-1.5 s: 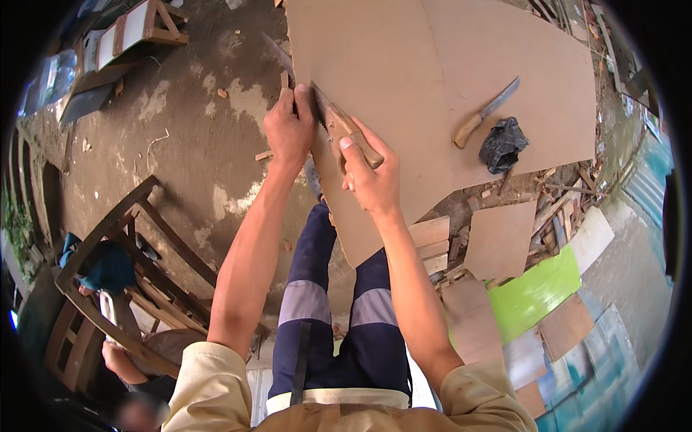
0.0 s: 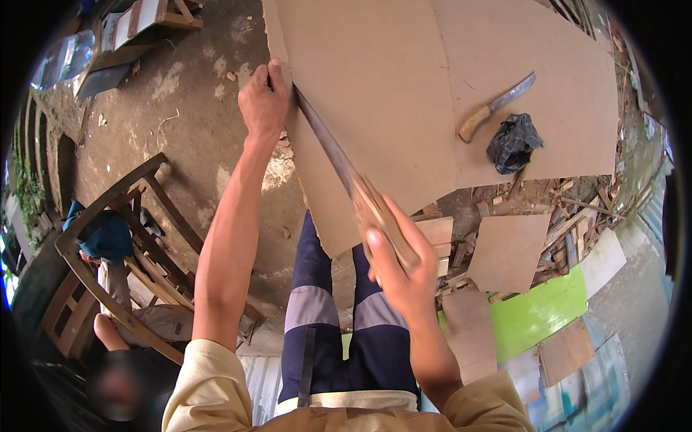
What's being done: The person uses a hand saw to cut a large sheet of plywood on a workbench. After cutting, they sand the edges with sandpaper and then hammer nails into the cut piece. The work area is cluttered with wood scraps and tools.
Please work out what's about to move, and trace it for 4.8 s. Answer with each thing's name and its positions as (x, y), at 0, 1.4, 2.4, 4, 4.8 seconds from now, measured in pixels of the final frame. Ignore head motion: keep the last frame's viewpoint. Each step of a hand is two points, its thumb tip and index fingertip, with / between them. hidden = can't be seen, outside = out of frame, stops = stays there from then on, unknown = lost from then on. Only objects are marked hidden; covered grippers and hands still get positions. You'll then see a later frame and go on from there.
hand saw with wooden handle: (351, 178) (338, 149) (361, 208) (361, 223) (320, 128)
left hand: (277, 61)/(274, 84) (280, 60)/(276, 82) (277, 60)/(272, 83) (278, 64)/(274, 87) (288, 98)/(285, 118)
right hand: (371, 229)/(377, 199) (354, 183)/(362, 162) (384, 260)/(388, 231) (382, 284)/(391, 249) (325, 152)/(333, 136)

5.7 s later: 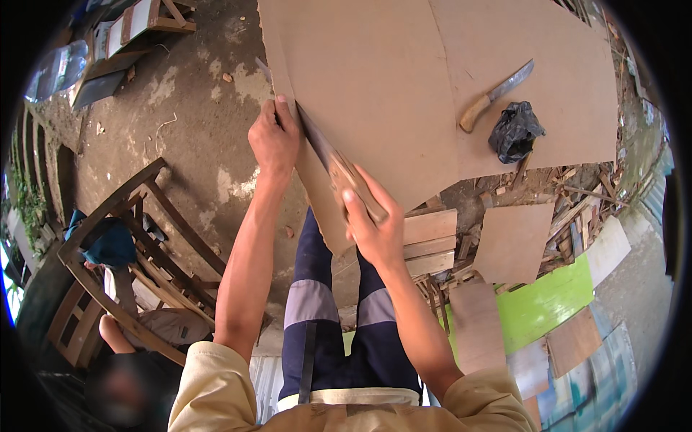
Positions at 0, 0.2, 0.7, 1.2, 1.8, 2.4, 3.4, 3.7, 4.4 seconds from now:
hand saw with wooden handle: (330, 160) (316, 136) (321, 145) (341, 153) (329, 169) (359, 225) (327, 172) (332, 175) (327, 179)
right hand: (346, 194)/(352, 172) (320, 159)/(331, 138) (327, 174)/(336, 150) (361, 194)/(369, 167) (339, 197)/(351, 168) (378, 276)/(385, 245) (337, 203)/(344, 182) (333, 204)/(344, 180) (338, 208)/(347, 185)

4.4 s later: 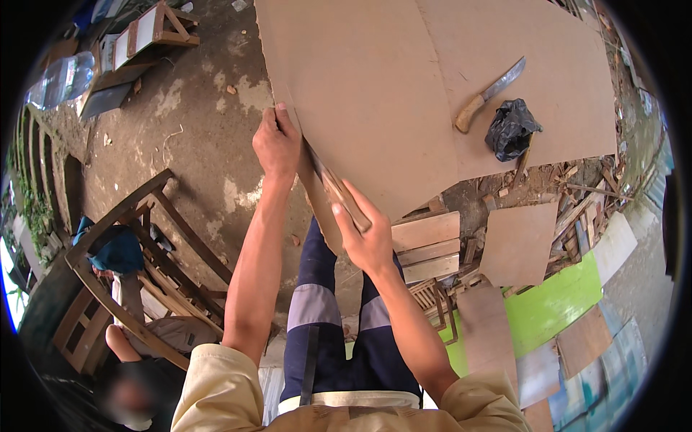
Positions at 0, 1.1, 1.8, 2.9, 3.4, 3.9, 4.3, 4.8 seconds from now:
hand saw with wooden handle: (328, 180) (341, 204) (333, 191) (335, 198) (340, 202) (365, 248) (337, 212) (369, 270)
long thin plywood strip: (279, 91) (274, 91) (276, 92) (292, 116) (299, 123) (296, 129) (291, 130) (296, 133)
left hand: (282, 104)/(281, 121) (279, 106)/(278, 125) (279, 104)/(277, 124) (302, 155)/(304, 166) (303, 151)/(305, 162) (299, 150)/(300, 166) stops
right hand: (338, 207)/(346, 186) (352, 242)/(362, 213) (336, 216)/(348, 191) (340, 218)/(349, 199) (343, 227)/(354, 202) (382, 295)/(387, 268) (339, 233)/(349, 207) (385, 315)/(392, 288)

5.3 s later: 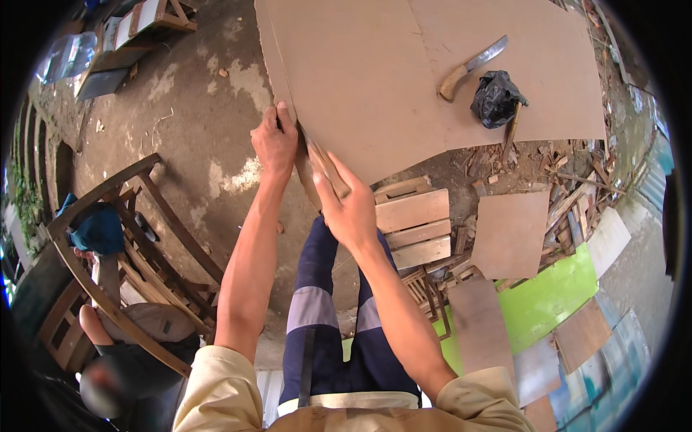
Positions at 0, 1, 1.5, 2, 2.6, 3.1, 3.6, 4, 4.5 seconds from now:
hand saw with wooden handle: (318, 158) (350, 229) (322, 173) (323, 186) (327, 181) (352, 236) (330, 206) (333, 199) (325, 175)
long thin plywood strip: (280, 86) (279, 95) (283, 93) (277, 97) (283, 101) (279, 102) (272, 100) (280, 107) (283, 111)
left hand: (282, 104)/(281, 121) (282, 105)/(280, 126) (287, 103)/(282, 120) (284, 106)/(281, 124) (294, 136)/(295, 152) (293, 139)/(294, 156) (292, 139)/(293, 155) (297, 146)/(296, 162) (301, 152)/(302, 165)
right hand: (317, 175)/(334, 152) (367, 280)/(376, 252) (324, 191)/(339, 163) (330, 209)/(339, 186) (325, 197)/(335, 180) (371, 284)/(379, 255) (328, 227)/(340, 201) (333, 217)/(342, 197) (323, 191)/(336, 174)

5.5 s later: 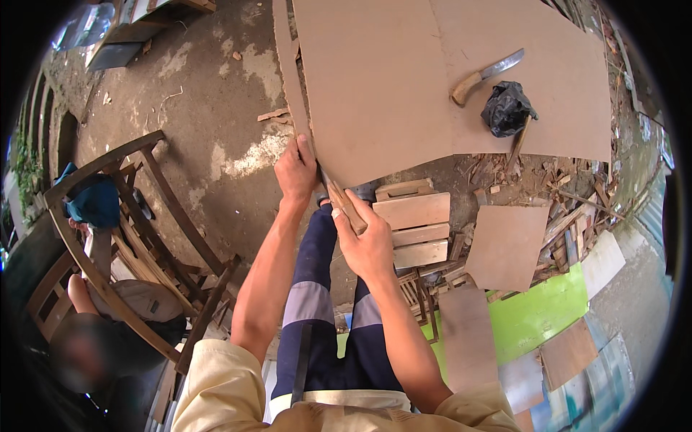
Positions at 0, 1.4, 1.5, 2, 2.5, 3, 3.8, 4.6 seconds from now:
hand saw with wooden handle: (337, 198) (363, 265) (382, 267) (398, 250) (419, 261) (439, 262) (411, 247) (389, 259)
long thin plywood strip: (294, 97) (235, 108) (277, 106) stops
left hand: (303, 137)/(301, 150) (254, 135)/(244, 131) (290, 122)/(285, 117) (318, 115)/(316, 122) (320, 157)/(321, 161) (321, 165)/(323, 162) (333, 176)/(330, 165) (331, 176)/(331, 175)
right hand: (337, 215)/(349, 195) (376, 305)/(385, 279) (389, 301)/(400, 277) (412, 296)/(420, 277) (427, 303)/(433, 286) (441, 303)/(446, 288) (427, 310)/(431, 287) (401, 318)/(407, 294)

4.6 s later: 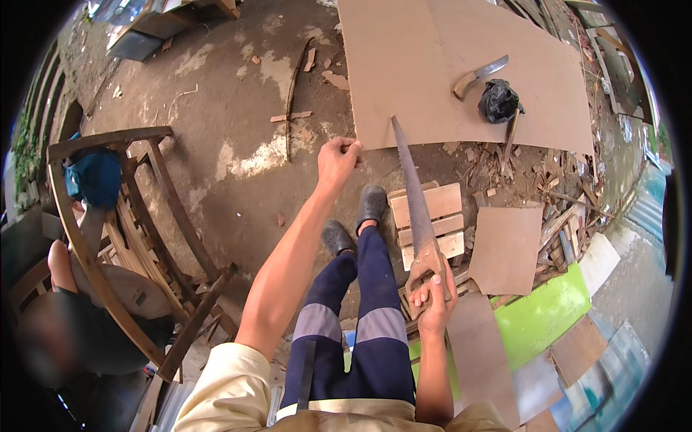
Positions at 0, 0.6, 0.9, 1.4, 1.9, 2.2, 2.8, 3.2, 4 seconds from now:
hand saw with wooden handle: (418, 214) (446, 198) (465, 218) (464, 196) (416, 69) (368, 7) outside outside outside
left hand: (358, 142)/(356, 145) (351, 115)/(348, 120) (341, 125)/(338, 141) (349, 121)/(339, 129) (340, 147)/(333, 167) (239, 79)/(237, 98) outside outside outside
right hand: (436, 274)/(436, 253) (459, 246)/(458, 230) (469, 259)/(469, 246) (469, 240)/(469, 228) (421, 103)/(429, 107) (363, 17)/(372, 31) outside/(359, 7) outside/(348, 3) outside

